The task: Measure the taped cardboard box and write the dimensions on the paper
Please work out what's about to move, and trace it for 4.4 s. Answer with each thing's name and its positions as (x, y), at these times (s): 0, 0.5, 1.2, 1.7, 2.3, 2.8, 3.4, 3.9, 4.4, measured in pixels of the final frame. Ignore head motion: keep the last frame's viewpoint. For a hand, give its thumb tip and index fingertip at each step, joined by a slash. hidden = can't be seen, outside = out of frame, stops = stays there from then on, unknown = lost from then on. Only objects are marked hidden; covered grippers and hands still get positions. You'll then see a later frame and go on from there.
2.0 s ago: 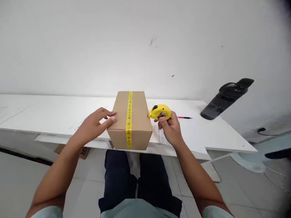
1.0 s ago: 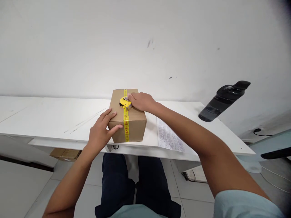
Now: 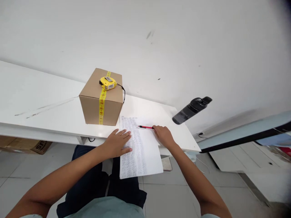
red and black pen: (146, 127) (151, 114) (153, 110) (153, 112) (152, 115) (151, 117) (151, 118) (153, 122) (144, 123)
sheet of paper with handwriting: (140, 147) (131, 147) (134, 145) (134, 145) (134, 145) (134, 145) (134, 145) (135, 150) (141, 147)
left hand: (131, 149)/(132, 137) (125, 138)/(125, 130) (125, 143)/(124, 132) (125, 143)/(124, 132) (126, 142)/(124, 132) (126, 142)/(124, 132) (126, 143)/(124, 132) (128, 143)/(126, 133) (135, 134)/(134, 120)
right hand: (155, 130)/(153, 128) (143, 115)/(139, 118) (136, 119)/(140, 126) (136, 119)/(139, 126) (137, 119)/(142, 125) (138, 119)/(143, 125) (138, 120)/(144, 125) (144, 117)/(142, 121) (152, 123)/(150, 119)

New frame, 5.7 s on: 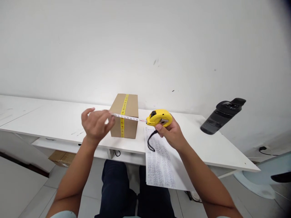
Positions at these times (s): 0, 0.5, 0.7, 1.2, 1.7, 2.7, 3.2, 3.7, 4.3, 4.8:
yellow tape measure: (160, 118) (153, 115) (147, 112) (150, 114) (161, 132) (155, 135) (177, 121) stops
left hand: (111, 115)/(109, 112) (105, 116)/(108, 112) (109, 118)/(111, 111) (109, 121)/(111, 118) (153, 138)/(147, 118) (137, 148)/(138, 136) (99, 121)/(103, 116) (104, 123)/(109, 117) (101, 120)/(107, 115) (107, 124)/(110, 115)
right hand: (155, 123)/(156, 117) (150, 119)/(153, 111) (144, 115)/(145, 109) (147, 117)/(150, 110) (159, 135)/(160, 134) (154, 139)/(155, 131) (173, 126)/(176, 114) stops

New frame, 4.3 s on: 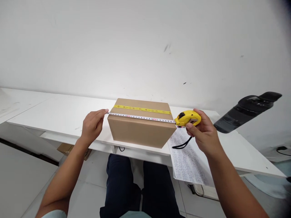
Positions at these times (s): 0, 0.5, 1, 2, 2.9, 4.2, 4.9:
yellow tape measure: (188, 119) (189, 119) (175, 157) (149, 158) (160, 153) (162, 108) (164, 113)
left hand: (104, 117)/(110, 111) (110, 120)/(113, 112) (136, 169)/(137, 175) (133, 105)/(121, 97) unknown
right hand: (186, 125)/(192, 110) (185, 124)/(192, 109) (177, 166)/(181, 142) (150, 166)/(145, 153) (164, 163)/(155, 137) (166, 110)/(165, 104) (166, 116)/(164, 108)

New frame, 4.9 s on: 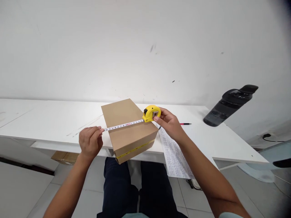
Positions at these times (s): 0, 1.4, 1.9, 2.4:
yellow tape measure: (152, 113) (116, 114) (119, 112) (121, 111)
red and black pen: (183, 124) (183, 124) (182, 117) (184, 104)
left hand: (101, 132)/(106, 129) (124, 118)/(115, 109) unknown
right hand: (153, 116)/(152, 108) (188, 127)/(186, 122) (178, 124)/(181, 126) (171, 110)/(173, 114)

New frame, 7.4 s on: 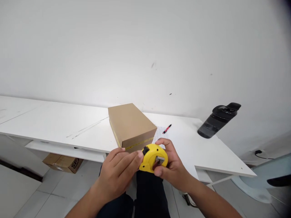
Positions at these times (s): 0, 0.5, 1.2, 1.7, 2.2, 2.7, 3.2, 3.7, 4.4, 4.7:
cardboard box with yellow tape: (131, 126) (131, 126) (131, 126) (131, 126) (131, 126) (115, 129) (112, 123) (124, 126) stops
yellow tape measure: (153, 158) (162, 114) (159, 116) (166, 122) (175, 137) (192, 135) (176, 132) (135, 152) (162, 127) (161, 127)
left hand: (138, 166)/(142, 155) (106, 145)/(110, 140) (118, 142)/(124, 131) (113, 144)/(120, 139) (148, 144)/(145, 132) (98, 123)/(103, 129) (100, 131)/(91, 119) (125, 158)/(128, 150) (93, 125)/(96, 120) (99, 130)/(101, 120)
right hand: (152, 171)/(153, 145) (167, 113)/(165, 107) (163, 116)/(161, 111) (169, 124)/(169, 115) (176, 143)/(176, 136) (185, 133)/(189, 132) (170, 133)/(178, 129) (131, 162)/(134, 148) (159, 130)/(164, 120) (157, 131)/(162, 119)

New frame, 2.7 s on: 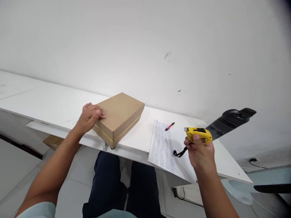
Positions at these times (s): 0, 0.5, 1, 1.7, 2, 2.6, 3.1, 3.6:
cardboard box with yellow tape: (117, 119) (114, 113) (128, 117) (128, 117) (128, 117) (128, 117) (128, 117) (128, 129)
yellow tape measure: (199, 135) (181, 130) (138, 145) (167, 123) (165, 124) (169, 136) (156, 154) (157, 176)
left hand: (99, 111)/(104, 118) (101, 120)/(92, 106) (126, 150)/(130, 142) (95, 113)/(98, 108) (100, 118)/(103, 109) (99, 136)/(103, 135) (112, 154)/(97, 141) (97, 120)/(91, 108)
right hand: (192, 133)/(195, 132) (176, 130)/(183, 127) (133, 155)/(137, 141) (163, 126)/(169, 116) (161, 126)/(167, 115) (165, 141)/(169, 130) (153, 159)/(160, 135) (160, 190)/(146, 159)

